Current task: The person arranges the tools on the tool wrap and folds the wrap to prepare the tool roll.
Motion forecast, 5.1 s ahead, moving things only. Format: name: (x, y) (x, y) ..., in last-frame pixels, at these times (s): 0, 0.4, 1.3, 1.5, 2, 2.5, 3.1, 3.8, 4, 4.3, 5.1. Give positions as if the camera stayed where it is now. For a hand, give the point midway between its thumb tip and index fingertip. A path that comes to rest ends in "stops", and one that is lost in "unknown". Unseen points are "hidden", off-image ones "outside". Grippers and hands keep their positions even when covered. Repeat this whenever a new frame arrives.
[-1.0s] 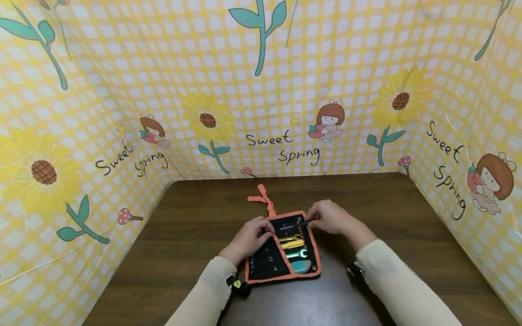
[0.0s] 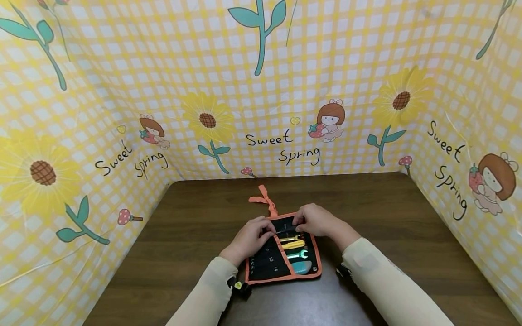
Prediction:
black tool wrap with orange trim: (282, 249) (282, 250) (283, 250) (283, 250) (283, 250) (282, 250) (282, 251) (284, 250) (287, 248) (294, 246) (299, 243)
left hand: (266, 232) (266, 232) (267, 233) (267, 233) (267, 233) (267, 233) (257, 248) (259, 258) (262, 257) (268, 253) unknown
right hand: (286, 227) (280, 228) (274, 230) (274, 230) (274, 230) (280, 230) (295, 246) (304, 259) (307, 258) (313, 256) (319, 254)

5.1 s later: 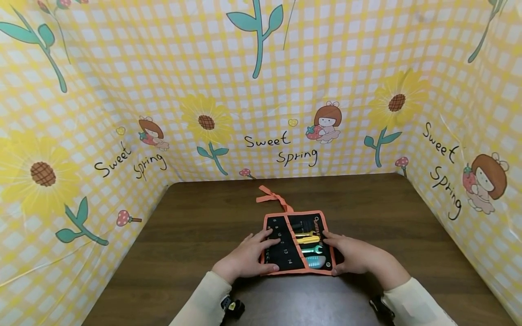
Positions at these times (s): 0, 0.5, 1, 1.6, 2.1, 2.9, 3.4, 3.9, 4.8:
black tool wrap with orange trim: (297, 244) (297, 243) (296, 240) (296, 240) (296, 240) (296, 243) (297, 244) (298, 249) (298, 254)

